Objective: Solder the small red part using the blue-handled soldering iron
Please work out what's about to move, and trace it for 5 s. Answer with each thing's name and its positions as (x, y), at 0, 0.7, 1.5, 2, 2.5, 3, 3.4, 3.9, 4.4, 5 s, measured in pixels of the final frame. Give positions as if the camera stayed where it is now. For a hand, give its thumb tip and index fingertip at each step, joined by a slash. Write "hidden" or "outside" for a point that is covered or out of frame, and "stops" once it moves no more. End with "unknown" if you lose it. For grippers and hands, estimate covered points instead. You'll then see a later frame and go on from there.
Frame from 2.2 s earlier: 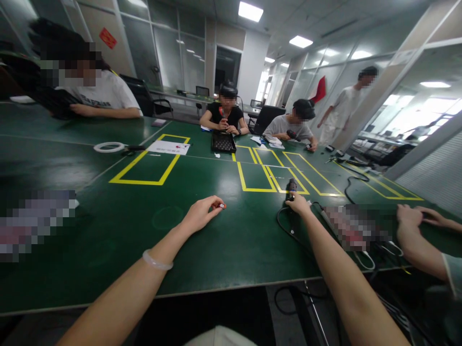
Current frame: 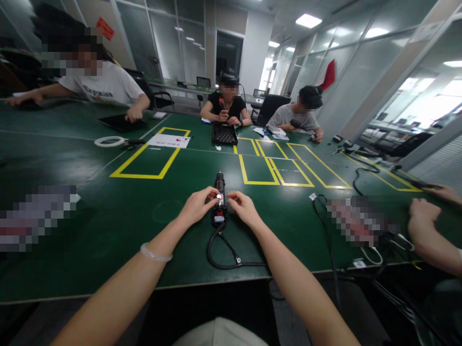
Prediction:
small red part: (218, 197) (223, 200) (223, 199) (223, 199) (223, 201) (230, 204) (226, 213) (226, 215) hidden hidden
left hand: (219, 199)/(220, 196) (222, 204)/(224, 199) (220, 203)/(223, 200) (222, 203)/(224, 200) (222, 204)/(224, 200) (221, 204)/(227, 199) (222, 209)/(230, 202) (223, 210)/(230, 201) (224, 212)/(230, 200) (220, 211)/(221, 186)
right hand: (230, 201)/(226, 198) (226, 202)/(225, 201) (226, 204)/(227, 198) (225, 203)/(226, 198) (226, 202)/(227, 198) (231, 206)/(232, 202) (228, 217)/(229, 213) (229, 215)/(230, 213) (225, 219)/(223, 213) (213, 221)/(215, 200)

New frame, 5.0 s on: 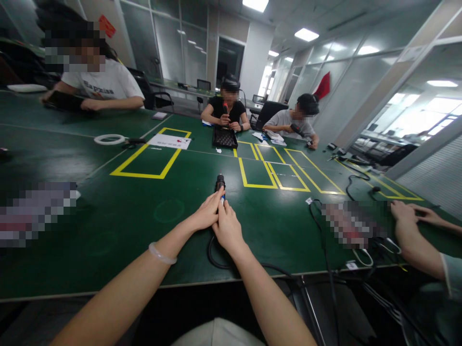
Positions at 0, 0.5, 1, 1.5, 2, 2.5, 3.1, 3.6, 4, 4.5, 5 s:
black and blue corded soldering tool: (221, 197) (226, 192) (262, 189) (296, 189) stops
small red part: hidden hidden hidden hidden hidden (305, 201) (310, 199) (246, 193) (229, 200) stops
left hand: (222, 212)/(224, 187) (221, 202)/(224, 186) (220, 205)/(225, 194) (221, 206)/(225, 196) (222, 207)/(226, 197) (222, 208)/(226, 198) (223, 208)/(226, 198) (225, 204)/(229, 193) (226, 203)/(232, 195) (228, 204)/(231, 201) (226, 204)/(227, 201)
right hand: (216, 221)/(218, 200) (231, 216)/(227, 197) (267, 207)/(263, 191) (297, 200)/(296, 190) (306, 200)/(305, 195) (305, 201)/(306, 203) (312, 200)/(311, 198) (244, 195)/(245, 193) (227, 202)/(229, 200) stops

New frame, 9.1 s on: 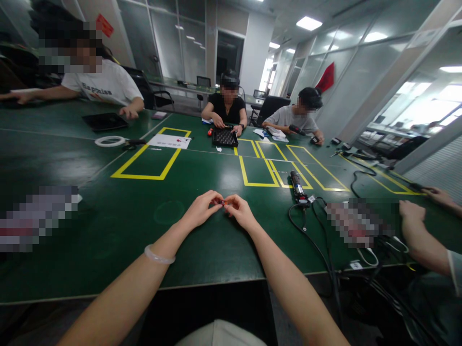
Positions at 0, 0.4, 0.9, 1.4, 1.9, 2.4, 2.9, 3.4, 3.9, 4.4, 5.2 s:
black and blue corded soldering tool: (297, 188) (297, 188) (297, 188) (297, 188) (297, 188) (297, 188) (296, 186) (263, 196) (217, 208) stops
small red part: (222, 203) (224, 204) (222, 204) (224, 203) (225, 204) (220, 201) (219, 201) (218, 198) (215, 192) (215, 194) (224, 204)
left hand: (221, 205)/(224, 203) (222, 207)/(225, 205) (224, 206)/(224, 203) (224, 205)/(225, 204) (226, 209)/(227, 204) (223, 205)/(225, 202) (221, 206)/(223, 203) (220, 201)/(222, 198) (216, 197)/(219, 190) (216, 198)/(218, 192) (223, 203)/(224, 199)
right hand: (224, 206)/(225, 202) (224, 206)/(222, 204) (224, 205)/(226, 201) (226, 202)/(227, 203) (228, 201)/(228, 204) (269, 182)/(268, 179) (296, 194)/(297, 186) (262, 201)/(259, 193) (213, 217)/(214, 205) (223, 206)/(221, 200) (227, 201)/(227, 204)

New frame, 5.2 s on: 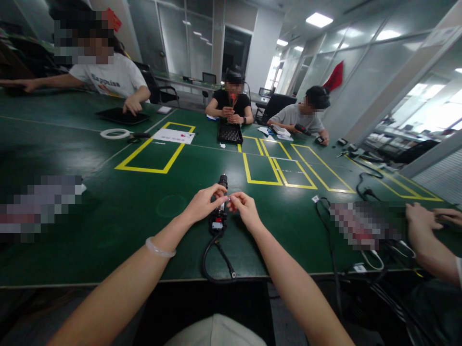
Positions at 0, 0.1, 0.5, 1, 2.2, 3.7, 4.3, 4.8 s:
small red part: (227, 199) (228, 200) (228, 197) (226, 200) (228, 197) (223, 222) hidden hidden
left hand: (226, 198)/(228, 194) (228, 202)/(228, 195) (228, 201)/(228, 198) (228, 204)/(225, 200) (225, 201)/(228, 197) (226, 210)/(231, 202) (223, 205)/(230, 201) (217, 194)/(224, 186)
right hand: (231, 196)/(230, 199) (232, 197)/(230, 200) (231, 199)/(230, 197) (229, 202)/(229, 199) (231, 201)/(233, 197) (226, 225)/(227, 224) (212, 244)/(216, 223) (209, 234)/(215, 211)

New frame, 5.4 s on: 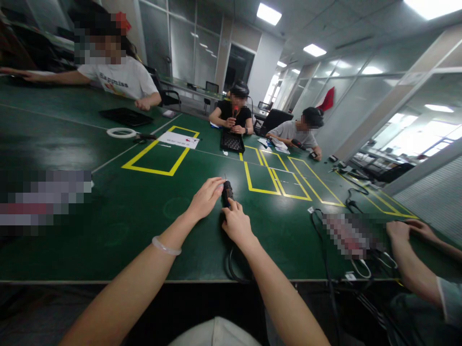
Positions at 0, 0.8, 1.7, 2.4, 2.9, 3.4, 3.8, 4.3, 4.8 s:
black and blue corded soldering tool: (229, 202) (270, 197) (298, 200) stops
small red part: hidden hidden hidden (311, 215) (314, 216) (314, 211) (260, 199) (234, 198) (234, 199)
left hand: (221, 187)/(227, 182) (224, 191)/(229, 187) (227, 194)/(230, 191) (229, 196)/(231, 195) (229, 196)/(232, 196) (230, 198)/(232, 197) (233, 203)/(236, 201) (234, 203)/(235, 197) (232, 202)/(234, 201)
right hand: (228, 221)/(222, 213) (269, 212)/(264, 206) (297, 207)/(295, 197) (311, 212)/(311, 214) (314, 223)/(313, 220) (315, 216)/(315, 215) (258, 203)/(256, 199) (238, 201)/(237, 198) (236, 203)/(236, 200)

